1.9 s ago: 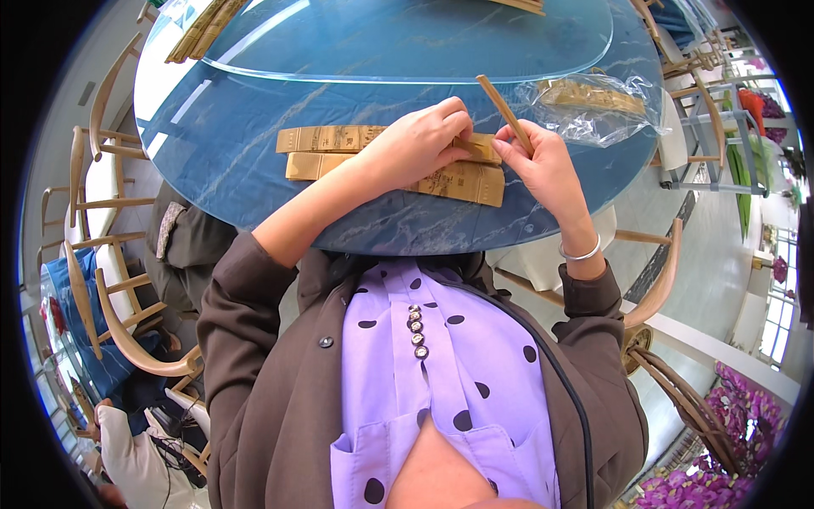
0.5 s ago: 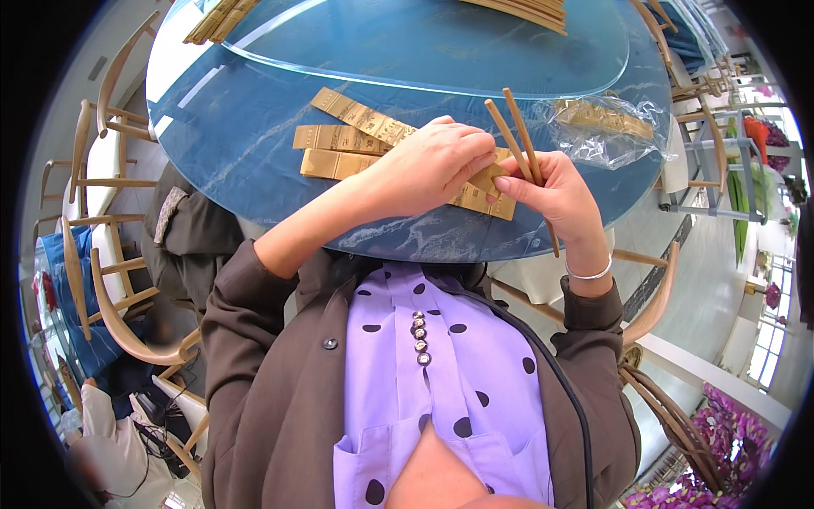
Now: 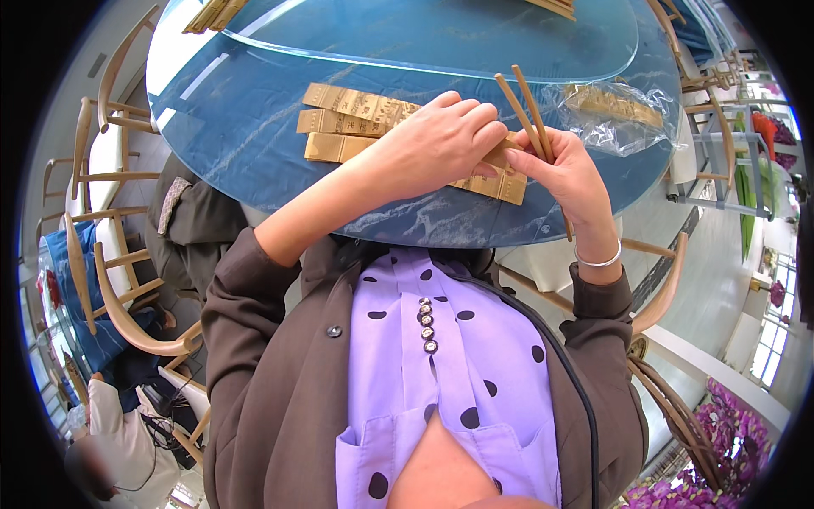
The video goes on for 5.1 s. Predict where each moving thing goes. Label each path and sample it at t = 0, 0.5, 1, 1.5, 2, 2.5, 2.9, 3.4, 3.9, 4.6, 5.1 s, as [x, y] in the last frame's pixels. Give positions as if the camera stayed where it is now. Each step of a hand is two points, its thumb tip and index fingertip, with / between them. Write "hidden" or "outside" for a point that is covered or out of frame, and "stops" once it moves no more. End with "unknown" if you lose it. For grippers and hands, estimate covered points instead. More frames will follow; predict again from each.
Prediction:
gold paper chopstick sleeve: [397, 113] [385, 118] [396, 114] [376, 106] [367, 85] [341, 72] [350, 68] [368, 55] [397, 34] outside [391, 11]
pair of wooden chopsticks: [543, 149] [531, 145] [518, 156] [484, 153] [488, 150] [466, 183] [464, 202] [465, 193] [471, 172] [476, 168] [445, 166]
left hand: [488, 172]/[495, 137] [491, 177]/[492, 136] [448, 121]/[486, 133] [387, 115]/[441, 132] [384, 94]/[437, 110] [344, 81]/[407, 91] [358, 83]/[421, 94] [404, 75]/[443, 95] [418, 75]/[460, 89] [473, 66]/[480, 88] [415, 64]/[418, 91]
right hand: [506, 157]/[504, 151] [497, 149]/[495, 151] [485, 164]/[479, 164] [442, 166]/[446, 165] [464, 148]/[464, 160] [457, 181]/[447, 202] [458, 176]/[450, 225] [460, 167]/[452, 208] [466, 160]/[453, 193] [485, 119]/[459, 152] [454, 210]/[445, 251]

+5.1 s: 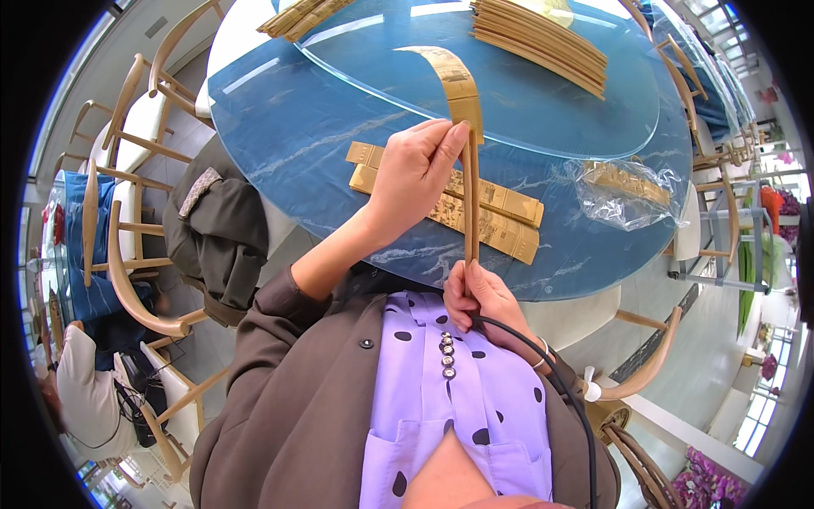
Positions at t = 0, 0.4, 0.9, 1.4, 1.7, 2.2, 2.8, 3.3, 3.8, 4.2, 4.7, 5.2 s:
gold paper chopstick sleeve: [455, 74] [408, 41] [416, 43] [431, 51] [450, 62] [337, 49] [372, 82] [384, 75] [409, 73] [409, 81] [404, 99] [409, 128]
pair of wooden chopsticks: [472, 219] [475, 179] [466, 184] [471, 184] [475, 184] [443, 145] [468, 146] [466, 145] [473, 139] [465, 136] [452, 141] [448, 159]
left hand: [467, 127]/[463, 149] [437, 85]/[438, 122] [422, 80]/[471, 110] [436, 89]/[471, 112] [451, 113]/[458, 135] [373, 63]/[408, 81] [431, 115]/[469, 131] [415, 98]/[453, 112] [445, 120]/[451, 134] [452, 139]/[460, 143] [441, 146]/[454, 157] [430, 127]/[461, 149]
right hand: [473, 259]/[458, 294] [486, 228]/[480, 267] [486, 236]/[477, 280] [484, 226]/[482, 269] [483, 217]/[479, 261] [508, 231]/[490, 247] [563, 214]/[551, 223] [554, 219]/[546, 229] [548, 224]/[540, 233] [543, 221]/[534, 218] [538, 229]/[530, 218] [550, 250]/[537, 226]

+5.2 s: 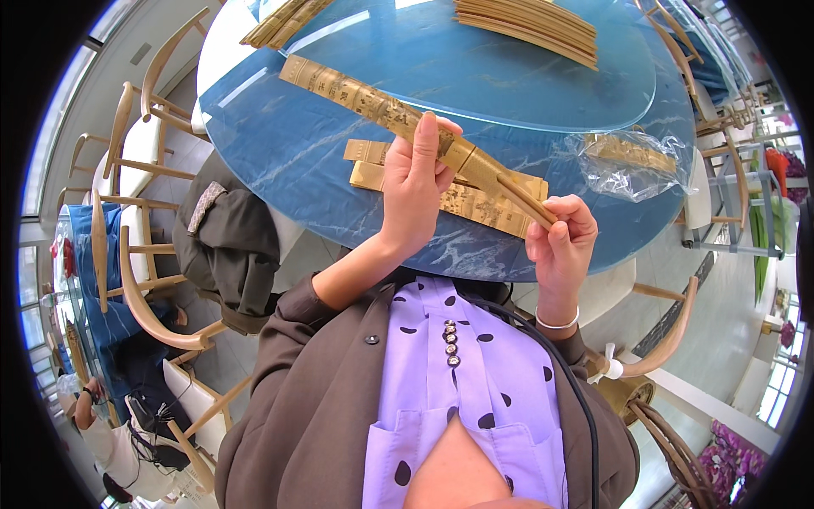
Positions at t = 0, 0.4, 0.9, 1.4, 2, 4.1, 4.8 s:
gold paper chopstick sleeve: [401, 120] [404, 117] [412, 119] [434, 87] [445, 91] hidden hidden
pair of wooden chopsticks: [445, 146] [428, 135] [423, 127] hidden hidden hidden hidden
pair of wooden chopsticks: hidden hidden hidden hidden hidden [515, 37] [582, 10]
left hand: [422, 116]/[456, 134] [445, 132]/[476, 152] [447, 133]/[473, 158] [461, 119]/[470, 156] [465, 132]/[467, 164] [365, 141]/[365, 118] [391, 174]/[396, 161]
right hand: [558, 228]/[542, 205] [546, 228]/[531, 207] [508, 210]/[509, 193] [480, 224]/[484, 206] [462, 227]/[469, 221] [518, 38]/[521, 36] outside

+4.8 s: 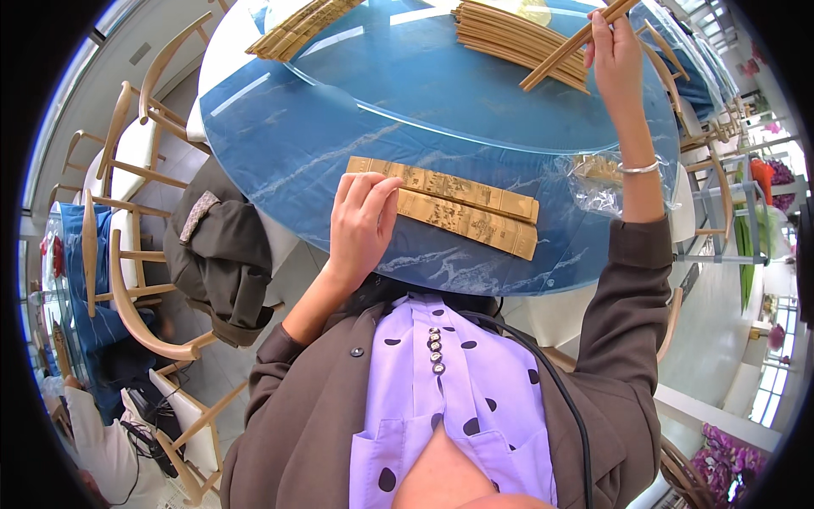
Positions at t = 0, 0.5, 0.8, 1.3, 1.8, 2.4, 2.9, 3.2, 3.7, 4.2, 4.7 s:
pair of wooden chopsticks: [580, 39] [550, 117] [545, 122] [574, 177] [547, 200] [555, 202] [559, 204] [554, 203] stops
left hand: [393, 191]/[399, 179] [535, 65]/[536, 42] [601, 71]/[589, 65] [496, 184]/[497, 164] [496, 214]/[502, 190] [501, 217]/[503, 187] [506, 223]/[516, 193] [508, 226]/[515, 195] [510, 224]/[519, 194] [507, 224]/[512, 199] [502, 223]/[512, 199]
right hand: [594, 18]/[591, 22] [535, 121]/[531, 119] [530, 123]/[524, 127] [578, 174]/[567, 192] [525, 208]/[531, 200] [529, 203]/[527, 199] [530, 213]/[526, 204] [529, 216]/[525, 206] [522, 213]/[521, 208] [521, 209]/[523, 207] [520, 210]/[529, 213]

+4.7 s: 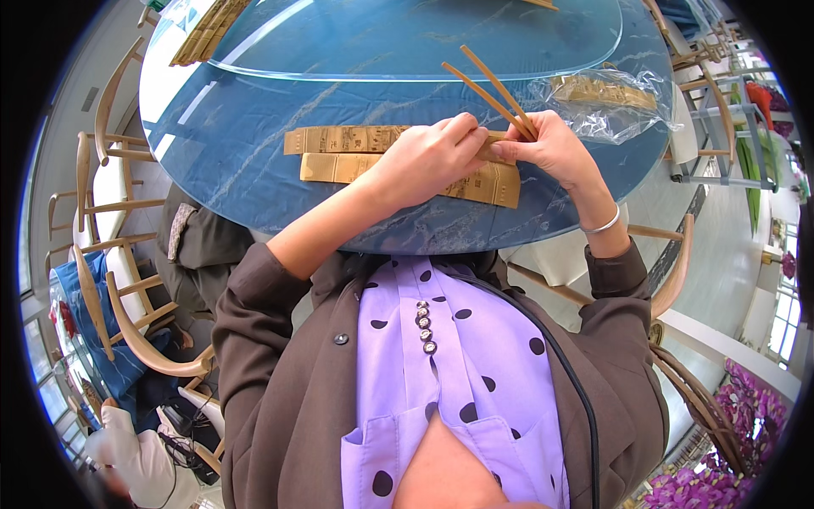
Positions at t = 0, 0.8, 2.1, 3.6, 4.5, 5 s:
gold paper chopstick sleeve: [388, 139] [367, 130] [383, 142] [331, 114] [329, 99] [325, 78]
pair of wooden chopsticks: [527, 131] [584, 152] [515, 149] [517, 191] [505, 184] [470, 177]
left hand: [475, 166]/[481, 137] [465, 137]/[463, 110] [429, 144]/[458, 149] [358, 107]/[411, 113] [391, 108]/[425, 108] [363, 92]/[400, 82]
right hand: [493, 148]/[505, 149] [565, 151]/[573, 156] [465, 193]/[462, 187] [507, 183]/[503, 188] [492, 176]/[493, 178] [458, 172]/[460, 175]

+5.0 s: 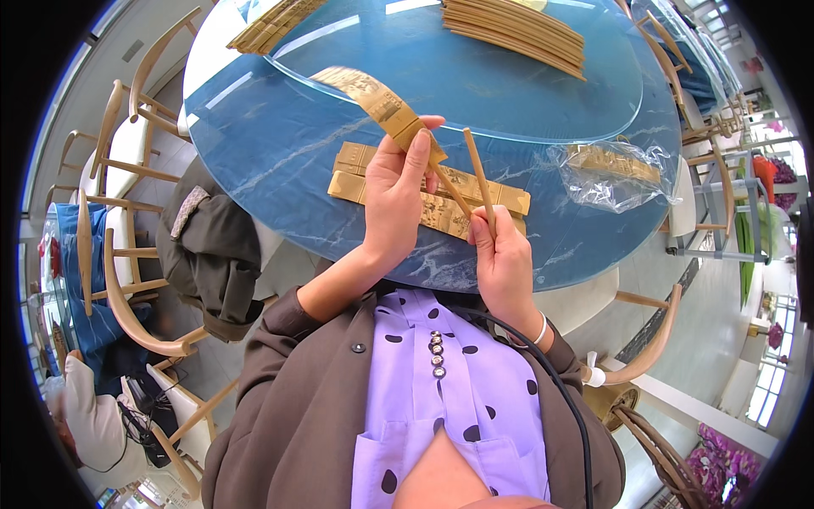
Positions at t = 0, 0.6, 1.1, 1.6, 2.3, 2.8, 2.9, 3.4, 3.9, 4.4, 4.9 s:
gold paper chopstick sleeve: [385, 108] [381, 92] [366, 102] [361, 100] [298, 91] [323, 83] [323, 83] [339, 82] [346, 76] [346, 62] [329, 69]
pair of wooden chopsticks: [483, 224] [495, 208] [483, 189] [477, 196] [440, 170] [453, 186] [454, 188] [454, 183] [453, 174] [453, 159] [433, 163]
left hand: [410, 129]/[442, 127] [400, 119]/[446, 126] [395, 115]/[437, 126] [391, 120]/[436, 127] [324, 96]/[371, 103] [355, 100]/[405, 113] [358, 102]/[408, 114] [377, 111]/[428, 129] [335, 75]/[390, 75] [336, 74]/[396, 83] [320, 53]/[368, 56]
right hand: [475, 217]/[475, 221] [483, 201]/[485, 205] [483, 175]/[488, 175] [478, 196]/[484, 194] [495, 231]/[513, 203] [492, 256]/[511, 233] [491, 255]/[510, 232] [490, 251]/[507, 230] [494, 251]/[506, 232] [495, 246]/[504, 222] [492, 253]/[497, 228]

